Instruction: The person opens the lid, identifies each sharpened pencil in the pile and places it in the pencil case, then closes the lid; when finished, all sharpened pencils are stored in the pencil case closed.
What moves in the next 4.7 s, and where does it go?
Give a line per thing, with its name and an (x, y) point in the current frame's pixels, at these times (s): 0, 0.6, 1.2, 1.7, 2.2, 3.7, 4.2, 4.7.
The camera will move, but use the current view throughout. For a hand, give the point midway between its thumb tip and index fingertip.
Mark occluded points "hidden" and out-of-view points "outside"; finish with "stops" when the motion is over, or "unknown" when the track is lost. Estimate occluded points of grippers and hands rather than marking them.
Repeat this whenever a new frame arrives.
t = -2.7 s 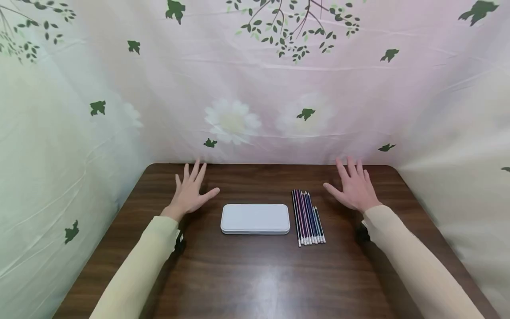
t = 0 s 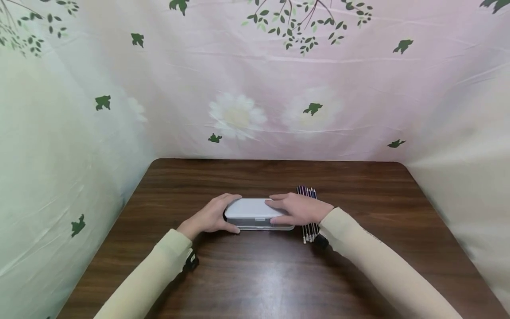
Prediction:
white hinged pencil case: (259, 214) (261, 209) (261, 203) stops
right hand: (270, 214) (283, 191) (290, 179) (292, 192) (292, 192) (333, 223) stops

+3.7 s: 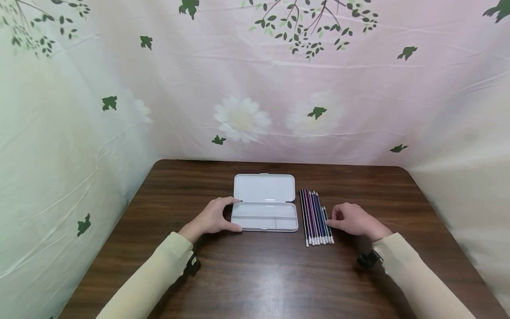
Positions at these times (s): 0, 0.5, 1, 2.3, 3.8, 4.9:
short dark pencil: (328, 225) (329, 225) (335, 225) (304, 208) (259, 224) (257, 228)
right hand: (336, 226) (337, 227) (339, 226) (309, 211) (270, 226) (274, 225)

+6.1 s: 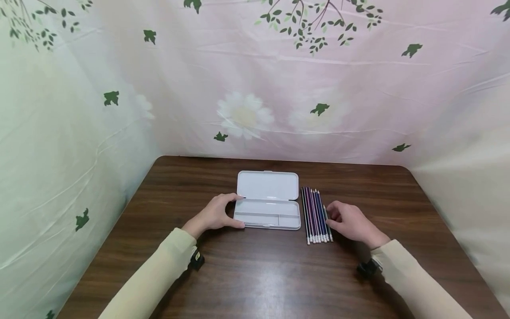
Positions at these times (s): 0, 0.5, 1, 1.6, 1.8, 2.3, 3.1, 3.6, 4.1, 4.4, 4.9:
short teal pencil: (328, 224) (339, 223) (338, 214) (309, 202) (299, 204) (276, 211) (261, 219) stops
right hand: (333, 218) (342, 221) (343, 217) (311, 204) (298, 204) (278, 213) (265, 218) (280, 212) (316, 210) (328, 211) (330, 213)

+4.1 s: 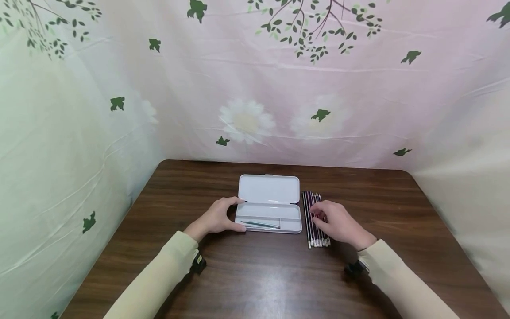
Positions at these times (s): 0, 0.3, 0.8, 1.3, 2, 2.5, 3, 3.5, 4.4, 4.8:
long dark blue pencil: (324, 220) (324, 220) (324, 220) (331, 219) (333, 215) (328, 209) (309, 210) (290, 210) (270, 216) (270, 216)
right hand: (317, 217) (329, 219) (331, 221) (336, 222) (341, 223) (338, 215) (318, 214) (297, 213) (280, 214) (301, 213)

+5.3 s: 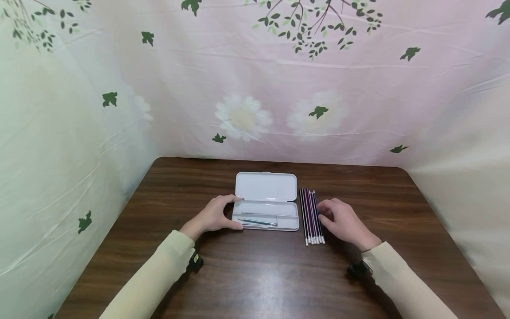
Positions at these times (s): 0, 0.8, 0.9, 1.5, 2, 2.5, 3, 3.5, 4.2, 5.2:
long purple pencil: (319, 217) (319, 217) (320, 217) (328, 216) (333, 212) (318, 206) (301, 206) (282, 207) (265, 212) (266, 212)
right hand: (323, 214) (326, 215) (326, 215) (334, 217) (337, 215) (326, 210) (309, 210) (287, 209) (275, 211) (321, 217)

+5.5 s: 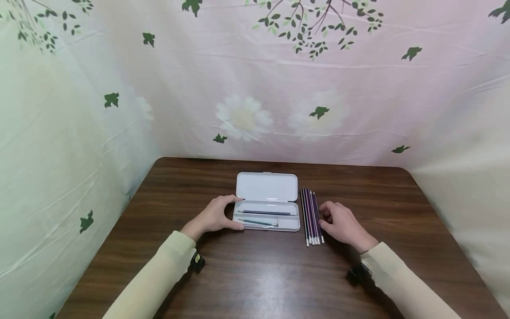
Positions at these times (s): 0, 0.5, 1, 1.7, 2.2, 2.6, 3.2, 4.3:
long dark purple pencil: (319, 217) (319, 217) (319, 216) (325, 215) (323, 207) (306, 204) (279, 209) (265, 208)
right hand: (326, 217) (326, 217) (325, 216) (332, 218) (329, 213) (314, 209) (286, 210) (300, 210)

